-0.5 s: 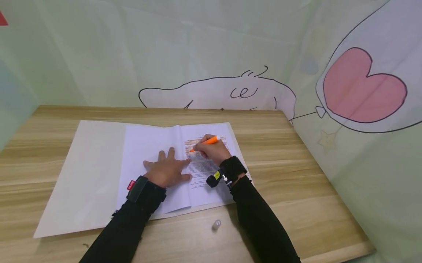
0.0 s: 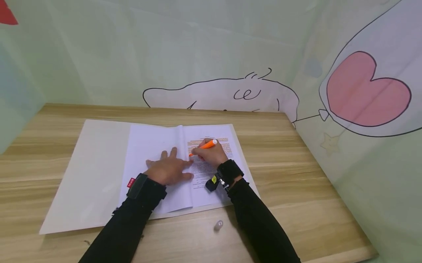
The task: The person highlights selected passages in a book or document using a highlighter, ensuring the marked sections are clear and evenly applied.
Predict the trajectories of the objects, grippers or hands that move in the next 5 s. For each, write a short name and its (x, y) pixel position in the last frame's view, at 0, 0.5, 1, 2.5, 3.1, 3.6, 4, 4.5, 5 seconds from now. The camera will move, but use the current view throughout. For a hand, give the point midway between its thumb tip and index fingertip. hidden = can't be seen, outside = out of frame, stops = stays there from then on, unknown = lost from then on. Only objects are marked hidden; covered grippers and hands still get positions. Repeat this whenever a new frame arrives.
orange highlighter: (204, 148) (203, 149) (203, 149) (208, 149) (208, 149) (211, 148) (212, 148) (214, 147) (216, 147)
right hand: (189, 151) (188, 152) (188, 152) (194, 152) (194, 151) (197, 151) (198, 151) (200, 150) (202, 150)

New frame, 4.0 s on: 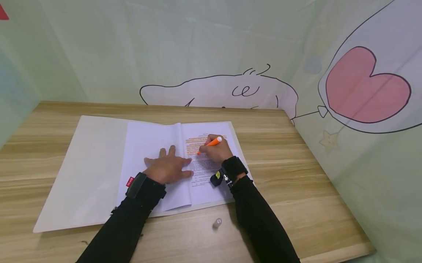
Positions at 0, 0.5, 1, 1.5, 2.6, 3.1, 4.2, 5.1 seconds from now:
orange highlighter: (210, 145) (212, 145) (214, 145) (216, 144) (221, 143) (222, 143) (223, 142) (228, 142)
right hand: (196, 149) (198, 148) (200, 148) (202, 147) (207, 147) (208, 147) (210, 145) (213, 145)

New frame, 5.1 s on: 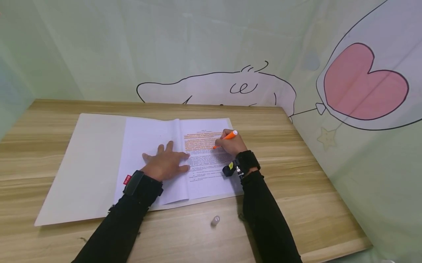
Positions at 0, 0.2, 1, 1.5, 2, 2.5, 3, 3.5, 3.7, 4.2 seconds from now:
orange highlighter: (226, 140) (226, 140) (230, 139) (232, 139) (233, 138) (235, 138) (238, 138) (240, 139) stops
right hand: (211, 143) (211, 143) (215, 142) (217, 142) (219, 142) (221, 142) (223, 142) (225, 142) stops

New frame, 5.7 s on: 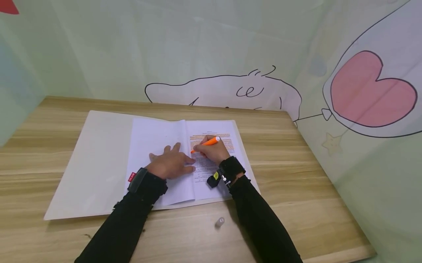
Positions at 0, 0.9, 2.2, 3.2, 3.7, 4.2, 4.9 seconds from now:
orange highlighter: (206, 145) (207, 145) (211, 145) (215, 144) (216, 144) (219, 143) (220, 143)
right hand: (191, 148) (191, 149) (196, 148) (200, 147) (201, 146) (204, 146) (206, 146)

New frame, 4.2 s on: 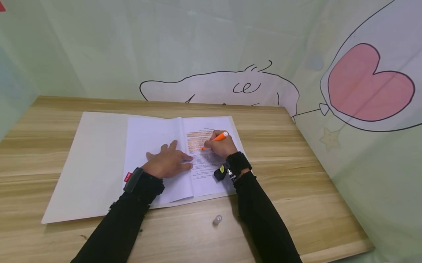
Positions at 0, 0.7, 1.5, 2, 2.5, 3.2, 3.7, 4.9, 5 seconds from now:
orange highlighter: (216, 141) (217, 141) (220, 140) (221, 139) (224, 140) (226, 139) (230, 139) (233, 138) (234, 138)
right hand: (201, 144) (202, 144) (205, 143) (207, 143) (209, 143) (212, 142) (216, 142) (219, 142) (220, 142)

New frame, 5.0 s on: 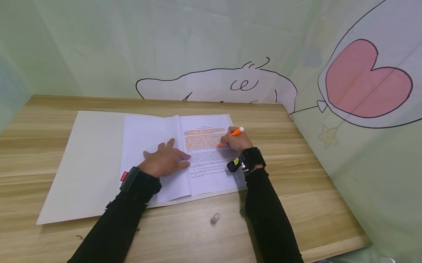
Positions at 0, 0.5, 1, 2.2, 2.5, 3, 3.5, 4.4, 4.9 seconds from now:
orange highlighter: (231, 136) (235, 136) (236, 136) (241, 136) (241, 136) (244, 136) (248, 135) (201, 142) (201, 143)
right hand: (217, 140) (219, 140) (221, 140) (225, 139) (226, 139) (228, 139) (231, 137) (185, 145) (185, 146)

